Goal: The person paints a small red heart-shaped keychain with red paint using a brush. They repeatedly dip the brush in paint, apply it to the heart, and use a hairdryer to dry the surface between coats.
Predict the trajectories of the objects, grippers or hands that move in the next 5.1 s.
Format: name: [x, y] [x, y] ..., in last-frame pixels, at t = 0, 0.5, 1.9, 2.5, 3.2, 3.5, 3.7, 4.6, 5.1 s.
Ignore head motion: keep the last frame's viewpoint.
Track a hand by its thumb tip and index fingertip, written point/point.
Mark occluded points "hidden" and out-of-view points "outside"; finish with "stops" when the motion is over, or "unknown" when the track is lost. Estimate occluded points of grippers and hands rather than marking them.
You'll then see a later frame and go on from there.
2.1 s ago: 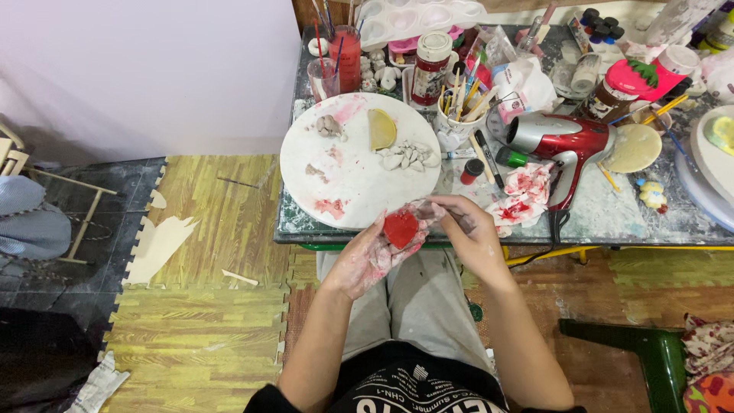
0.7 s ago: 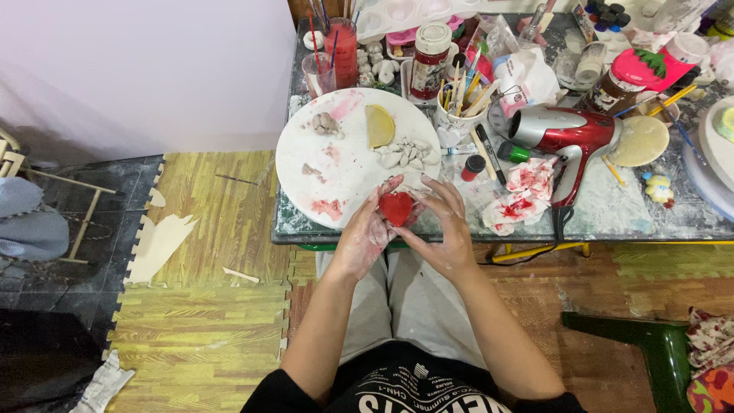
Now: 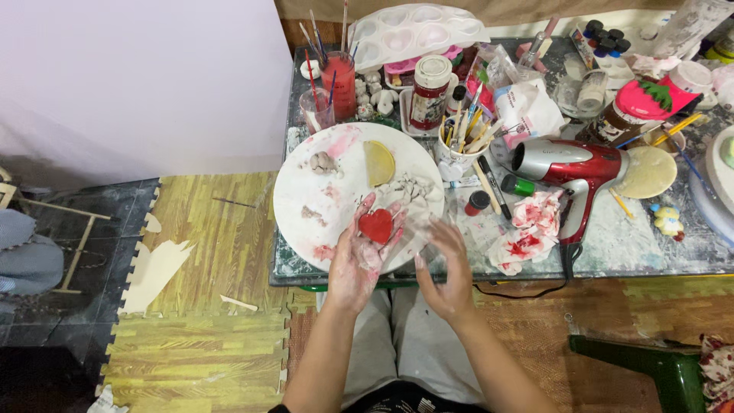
red heart-shaped keychain: [375, 226] [362, 227] [375, 221] [377, 220] [389, 224] [388, 224] [389, 224] [394, 225] [395, 230]
left hand: [350, 219]/[373, 195] [336, 223]/[359, 198] [356, 217]/[373, 196] [357, 217]/[377, 196] [353, 226]/[382, 202] [352, 227]/[381, 201] [352, 227]/[383, 202] [362, 222]/[387, 206] [361, 222]/[383, 213]
right hand: [418, 259]/[427, 235] [423, 269]/[429, 247] [464, 171]/[475, 139] [447, 193]/[456, 165] [383, 244]/[402, 204] [382, 243]/[401, 206] [384, 241]/[402, 207] [418, 225]/[395, 215] [398, 258]/[400, 212]

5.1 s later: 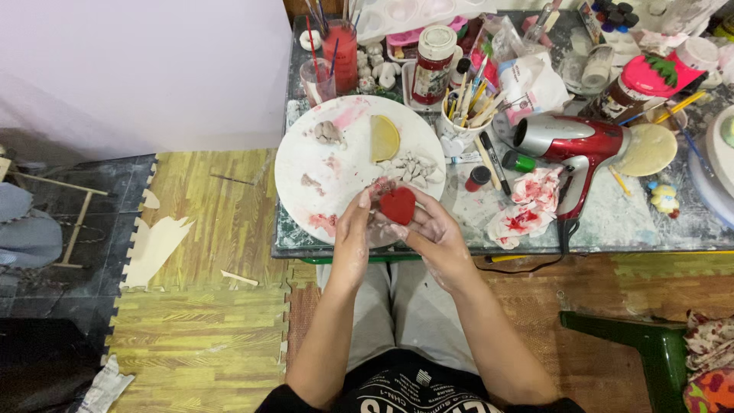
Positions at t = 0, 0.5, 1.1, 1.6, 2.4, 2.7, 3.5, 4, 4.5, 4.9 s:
red heart-shaped keychain: [397, 205] [380, 215] [365, 203] [323, 180] [297, 126] [301, 119] [308, 120] stops
blue-handled paintbrush: [334, 59] [334, 59] [334, 59] [330, 64] [321, 50] [318, 52] [321, 54] [311, 35] [319, 26] [349, 25]
left hand: [363, 197]/[385, 189] [361, 197]/[388, 180] [349, 180]/[377, 169] [301, 158]/[333, 144] [275, 110]/[294, 89] [279, 104]/[297, 83] [284, 104]/[306, 85] stops
right hand: [400, 233]/[402, 188] [405, 254]/[403, 210] [456, 140]/[456, 119] [328, 70]/[346, 72] [323, 56]/[338, 50] [322, 56]/[338, 56] [326, 54]/[336, 56] [327, 30]/[331, 32] [324, 22]/[346, 27] [370, 15]/[375, 25]

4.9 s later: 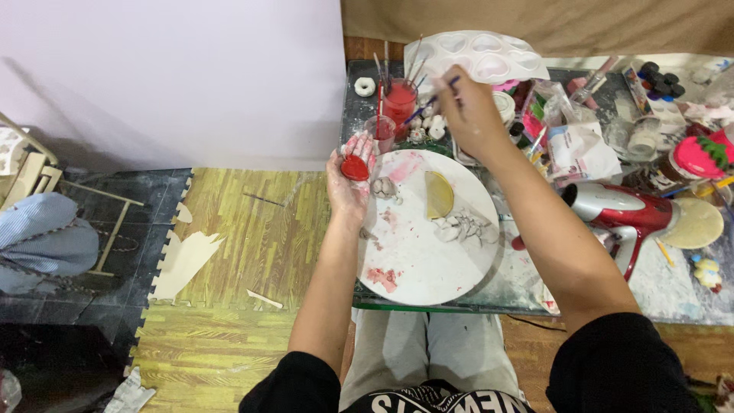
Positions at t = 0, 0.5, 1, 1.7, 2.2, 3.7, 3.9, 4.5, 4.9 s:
red heart-shaped keychain: [354, 169] [397, 197] [482, 274] [499, 301] stops
blue-handled paintbrush: [429, 103] [669, 257] [621, 291] [626, 276] [611, 289] [621, 280] [603, 284] [614, 287] [606, 284]
left hand: [334, 152]/[356, 136] [376, 176]/[407, 157] [475, 250]/[507, 247] [498, 275]/[522, 278] [497, 273]/[519, 273] stops
right hand: [440, 85]/[443, 93] [702, 247]/[690, 258] [657, 293]/[645, 293] [664, 262]/[652, 269] [640, 290]/[635, 292] [631, 267]/[629, 273] [613, 275]/[615, 280] [637, 283]/[626, 284] [616, 278]/[607, 279]

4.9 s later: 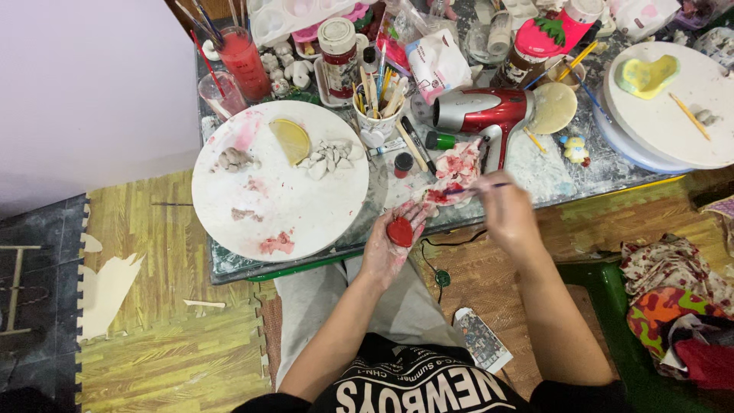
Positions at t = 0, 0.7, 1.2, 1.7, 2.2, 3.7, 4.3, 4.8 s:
red heart-shaped keychain: [399, 232] [305, 224] [320, 234] [337, 236] [327, 231] [319, 235] [309, 234] [311, 238]
blue-handled paintbrush: [473, 189] [448, 141] [444, 158] [395, 158] [361, 155] [353, 151] [387, 144] [361, 157]
small red paint jar: [401, 170] [401, 170] [380, 184] [341, 204] [331, 201] [327, 203] [313, 203] [319, 207]
black paint jar cap: [404, 162] [404, 162] [399, 179] [353, 199] [335, 196] [335, 199] [353, 202] [346, 203]
left hand: [388, 210]/[411, 202] [280, 206]/[313, 182] [312, 212]/[330, 197] [327, 208]/[345, 203] [315, 206]/[335, 202] [307, 205]/[328, 208] [286, 204]/[319, 201] [291, 209]/[321, 208]
right hand: [481, 181]/[477, 185] [426, 171]/[430, 162] [400, 192]/[432, 189] [360, 214]/[393, 200] [345, 215]/[377, 198] [340, 218]/[361, 197] [354, 213]/[373, 202] [330, 225]/[362, 207]

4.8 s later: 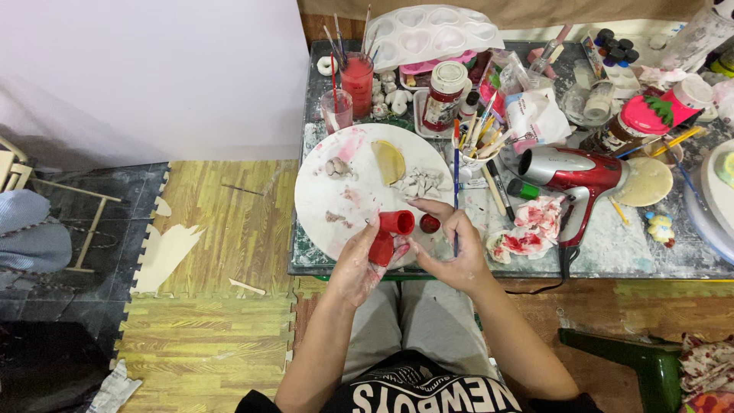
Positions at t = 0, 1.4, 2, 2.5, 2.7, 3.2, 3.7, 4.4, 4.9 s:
red heart-shaped keychain: [381, 249] [372, 246] [378, 245] [379, 246] [379, 246] [363, 244] [381, 229] [393, 253] [400, 269]
blue-handled paintbrush: [456, 187] [522, 170] [469, 206] [457, 209] [461, 208] [498, 211] [465, 280] [468, 311] [492, 334]
small red paint jar: [396, 223] [406, 211] stops
left hand: [370, 218]/[395, 223] [365, 220]/[385, 217] [372, 220]/[392, 211] [374, 223]/[392, 213] [372, 222]/[393, 210] [348, 224]/[373, 207] [354, 202]/[399, 184] [362, 224]/[414, 206] [364, 239]/[422, 217]
right hand: [409, 243]/[448, 234] [535, 185]/[514, 175] [476, 194]/[465, 205] [450, 199]/[448, 204] [460, 199]/[453, 207] [547, 199]/[521, 209] [480, 292]/[477, 291] [483, 318]/[483, 318] [502, 335]/[500, 332]

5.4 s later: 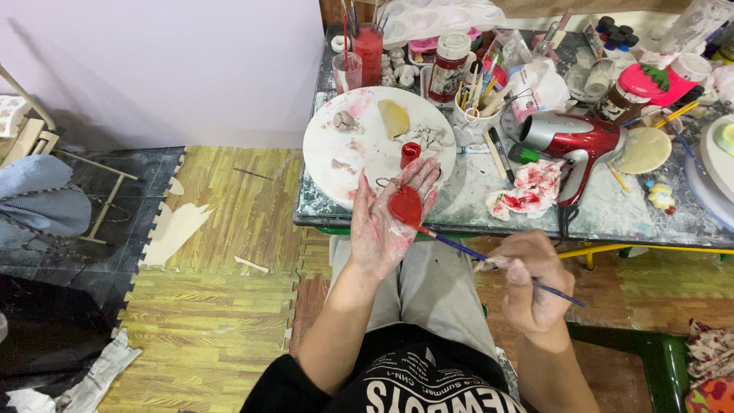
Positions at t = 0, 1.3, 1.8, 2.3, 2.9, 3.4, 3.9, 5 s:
red heart-shaped keychain: [405, 205] [409, 214] [410, 216] [409, 219] [409, 219] [408, 221] [404, 220] [400, 219]
blue-handled paintbrush: [495, 265] [500, 269] [492, 273] [497, 273] [487, 261] [481, 258] [495, 264] [482, 259]
left hand: [360, 174]/[422, 159] [368, 179]/[432, 167] [367, 179]/[432, 168] [368, 181]/[433, 171] [366, 182]/[433, 172] [366, 182]/[433, 175] [361, 182]/[429, 172] [359, 183]/[423, 173]

